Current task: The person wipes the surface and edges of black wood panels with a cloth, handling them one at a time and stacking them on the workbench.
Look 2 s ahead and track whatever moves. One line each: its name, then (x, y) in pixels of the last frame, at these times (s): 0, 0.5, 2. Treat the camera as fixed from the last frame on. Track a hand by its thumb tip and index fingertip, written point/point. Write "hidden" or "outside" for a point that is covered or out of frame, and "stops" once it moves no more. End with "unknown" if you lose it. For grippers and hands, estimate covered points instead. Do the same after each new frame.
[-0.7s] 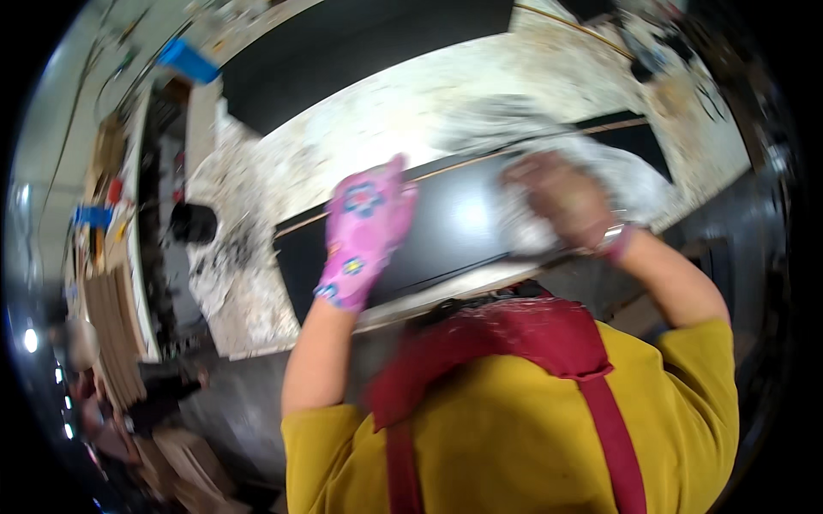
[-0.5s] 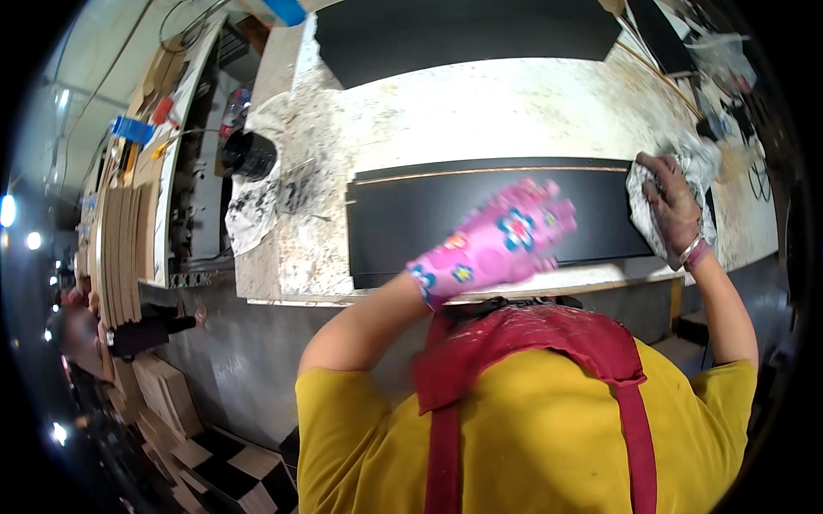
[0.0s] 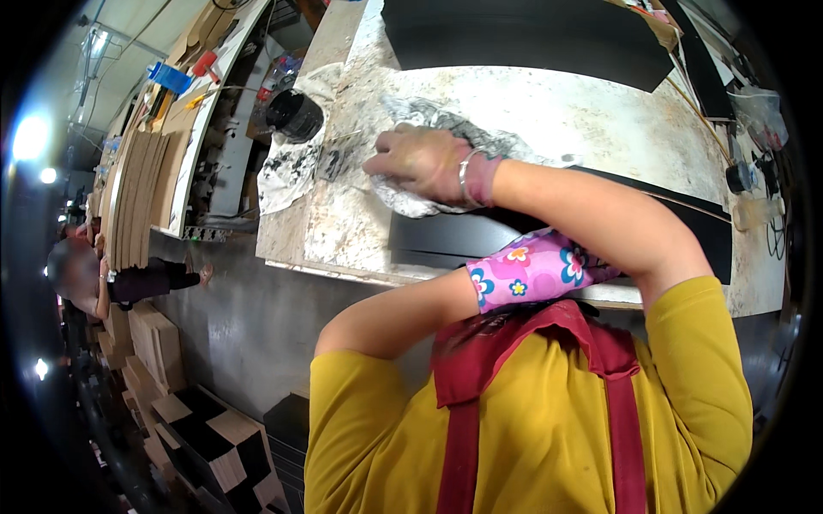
stained white wiping cloth: (435, 157) (477, 143) (651, 279)
small gray stained pad: (338, 159) (338, 159) (352, 204)
left hand: (588, 285)/(609, 270) (590, 276)/(609, 265) (356, 230)/(355, 191)
right hand: (397, 181)/(374, 171) (432, 168)/(410, 163) (667, 239)/(660, 229)

